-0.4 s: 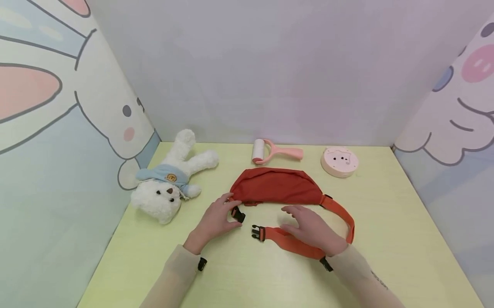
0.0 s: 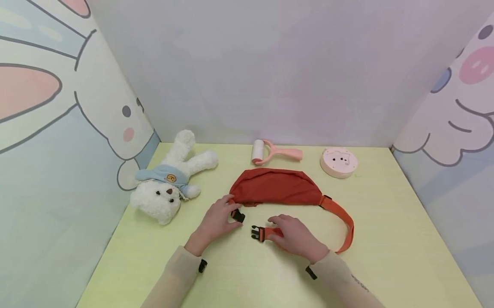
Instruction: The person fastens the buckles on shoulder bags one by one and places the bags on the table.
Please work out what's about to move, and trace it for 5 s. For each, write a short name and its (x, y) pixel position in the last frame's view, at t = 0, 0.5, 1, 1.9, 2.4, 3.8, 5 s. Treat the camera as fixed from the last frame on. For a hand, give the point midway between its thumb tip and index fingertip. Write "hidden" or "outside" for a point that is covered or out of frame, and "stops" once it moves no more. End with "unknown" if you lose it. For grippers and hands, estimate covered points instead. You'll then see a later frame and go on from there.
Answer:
right hand: (269, 233) (266, 238) (266, 238) (264, 233) (263, 222) (261, 217) (258, 212)

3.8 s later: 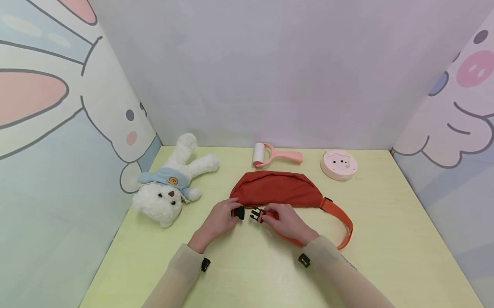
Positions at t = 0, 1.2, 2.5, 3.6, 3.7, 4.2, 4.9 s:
right hand: (262, 219) (259, 214) (255, 215) (254, 214) stops

